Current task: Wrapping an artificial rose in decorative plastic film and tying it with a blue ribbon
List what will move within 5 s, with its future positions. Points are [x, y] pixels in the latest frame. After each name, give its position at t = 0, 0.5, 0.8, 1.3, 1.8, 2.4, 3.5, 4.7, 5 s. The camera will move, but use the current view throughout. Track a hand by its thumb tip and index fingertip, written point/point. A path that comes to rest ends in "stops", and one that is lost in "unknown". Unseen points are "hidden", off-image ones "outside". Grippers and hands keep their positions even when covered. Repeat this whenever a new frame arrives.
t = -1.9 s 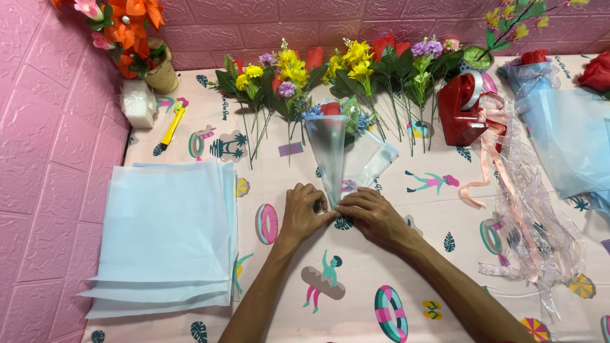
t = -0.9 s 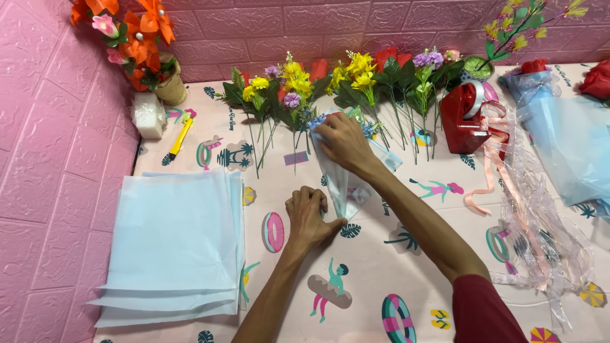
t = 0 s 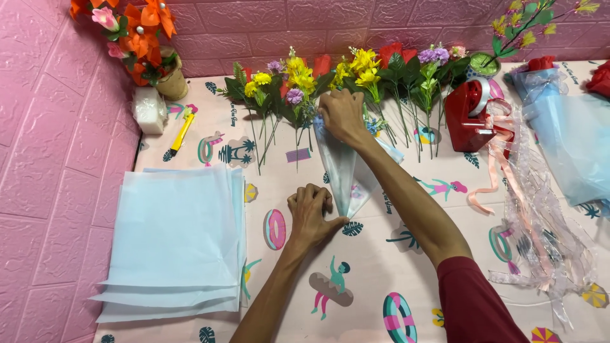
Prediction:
rose bouquet in translucent blue film cone: [338, 162] [338, 160] [338, 161] [339, 158] [344, 157] [340, 161] [339, 162] [345, 169] [348, 171]
left hand: [351, 220]/[328, 209] [350, 221]/[346, 218] [349, 220]/[346, 219] [349, 220]/[346, 219] [352, 214]/[347, 221] [347, 218]/[341, 226] [340, 219]/[337, 217] [346, 227]/[338, 231] [348, 232]/[338, 234]
right hand: [321, 111]/[325, 111] [339, 136]/[339, 130] [319, 132]/[320, 127] [372, 124]/[371, 122] [380, 185]/[376, 173] [362, 187]/[357, 189] [366, 135]/[364, 134] [342, 145]/[343, 141] [348, 145]/[347, 143]

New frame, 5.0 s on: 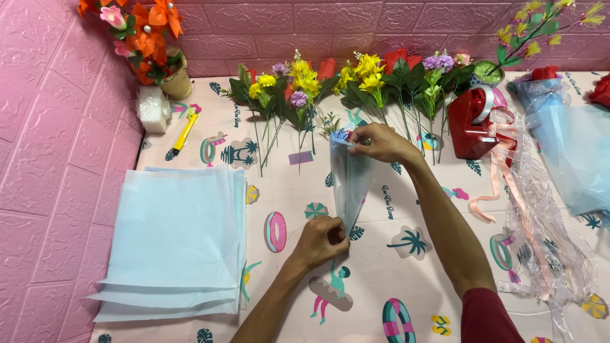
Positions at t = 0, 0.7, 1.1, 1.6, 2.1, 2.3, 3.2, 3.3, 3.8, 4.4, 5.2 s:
rose bouquet in translucent blue film cone: [351, 176] [349, 178] [352, 178] [354, 180] [360, 170] [358, 168] [360, 171] [364, 173] [357, 176] [356, 171] [355, 179]
left hand: [349, 238]/[339, 240] [350, 245]/[341, 244] [350, 247]/[341, 245] [351, 249]/[341, 248] [341, 225]/[333, 212] [338, 230]/[342, 216] [345, 237]/[341, 223] [341, 241]/[342, 228] [343, 235]/[347, 230] [340, 232]/[345, 226] [343, 244]/[340, 242]
right hand: [351, 150]/[350, 148] [345, 158]/[348, 142] [351, 163]/[346, 155] [350, 163]/[351, 156] [367, 148]/[367, 141] [367, 149]/[368, 143] [366, 153]/[367, 148] [373, 158]/[374, 153] [360, 152]/[360, 148] [359, 146]/[361, 139] [354, 154]/[359, 148]

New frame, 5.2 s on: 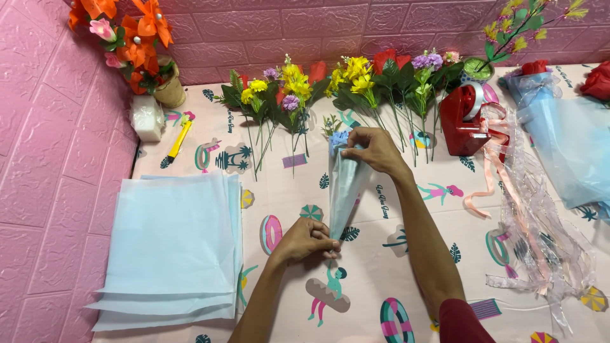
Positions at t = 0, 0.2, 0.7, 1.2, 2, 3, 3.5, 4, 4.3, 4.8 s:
rose bouquet in translucent blue film cone: [346, 180] [345, 182] [341, 190] [338, 207] [340, 213] [344, 193] [344, 194] [348, 198] [346, 201] [348, 205]
left hand: [336, 245]/[333, 243] [335, 248]/[331, 247] [336, 243]/[333, 242] [331, 188]/[325, 165] [322, 194]/[319, 170] [320, 183]/[314, 171] [321, 184]/[315, 170] [326, 188]/[318, 175] [325, 188]/[314, 179] [327, 189]/[314, 180]
right hand: [344, 155]/[349, 148] [345, 159]/[347, 154] [339, 163]/[337, 149] [330, 186]/[328, 172] [326, 197]/[324, 182] [480, 126]/[478, 131] [514, 152]/[510, 150] [362, 153]/[354, 127] [334, 183]/[316, 160] [330, 197]/[308, 164]

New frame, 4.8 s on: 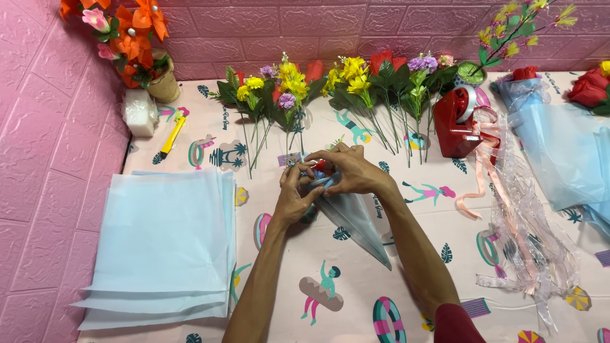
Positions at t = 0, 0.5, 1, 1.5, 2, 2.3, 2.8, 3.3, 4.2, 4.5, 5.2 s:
rose bouquet in translucent blue film cone: [345, 204] [339, 207] [338, 208] [337, 188] [335, 197] [335, 197] [337, 198] [339, 207] [342, 207] [346, 204] [334, 224]
left hand: [324, 188]/[312, 178] [316, 179]/[303, 170] [302, 167]/[300, 169] [317, 171]/[311, 170] [320, 174]/[314, 170] [323, 175]/[314, 172] [322, 181]/[294, 167] [308, 171]/[306, 183] [325, 195]/[319, 191] [321, 189]/[318, 187] [323, 208]/[321, 202]
right hand: [327, 195]/[307, 161] [328, 188]/[310, 164] [326, 191]/[308, 165] [336, 166]/[329, 143] [330, 174]/[321, 153] [328, 176]/[318, 156] [332, 178]/[321, 157] [329, 187]/[314, 166] [326, 192]/[313, 171] [324, 183]/[316, 165] [322, 207]/[322, 196]

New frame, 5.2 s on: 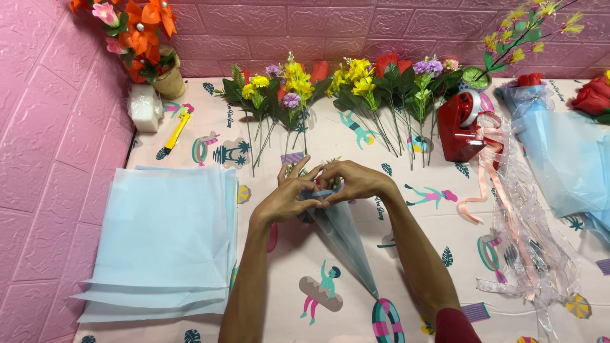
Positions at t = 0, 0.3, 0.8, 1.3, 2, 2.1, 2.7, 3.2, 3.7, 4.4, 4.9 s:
rose bouquet in translucent blue film cone: [336, 224] [335, 226] [331, 168] [334, 158] [340, 159] [338, 159] [338, 166] [349, 158] [349, 168] [335, 161] [341, 169]
left hand: [326, 208]/[323, 202] [317, 212]/[315, 206] [326, 201]/[312, 197] [310, 207]/[304, 210] [319, 215]/[310, 221] [316, 215]/[308, 220] [319, 227]/[312, 237] [324, 212]/[323, 231] [325, 227]/[321, 235] [318, 213]/[322, 218] [329, 233]/[327, 238]
right hand: [324, 206]/[325, 196] [319, 209]/[320, 204] [338, 146]/[340, 142] [343, 146]/[346, 143] [353, 129]/[351, 141] [345, 143]/[348, 143] [345, 143]/[348, 145] [360, 138]/[364, 134] [359, 134]/[359, 134] [375, 145]/[370, 133] [373, 144]/[374, 142]

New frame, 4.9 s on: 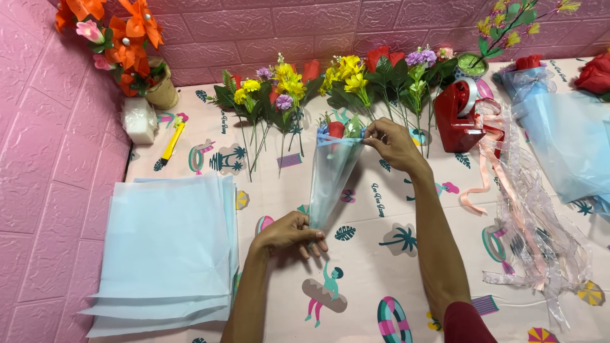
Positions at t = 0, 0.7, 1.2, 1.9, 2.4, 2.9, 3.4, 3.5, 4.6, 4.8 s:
rose bouquet in translucent blue film cone: [334, 170] [340, 160] [345, 152] [350, 162] [346, 171] [328, 179] [335, 173] [335, 174] [331, 179] [335, 176]
left hand: [325, 235]/[324, 240] [334, 228]/[331, 231] [331, 225]/[330, 232] [333, 237]/[328, 246] [340, 236]/[344, 239] [330, 248]/[327, 251] [339, 246]/[336, 251] [336, 245]/[332, 252] [342, 252]/[316, 220] [344, 249]/[318, 219]
right hand: [364, 141]/[366, 140] [349, 136]/[355, 127] [360, 133]/[362, 131] [357, 126]/[356, 138] [363, 113]/[357, 126] [353, 147]/[348, 139] [344, 142]/[345, 141] [343, 143]/[346, 142] [328, 150]/[340, 145] [335, 145]/[342, 142]

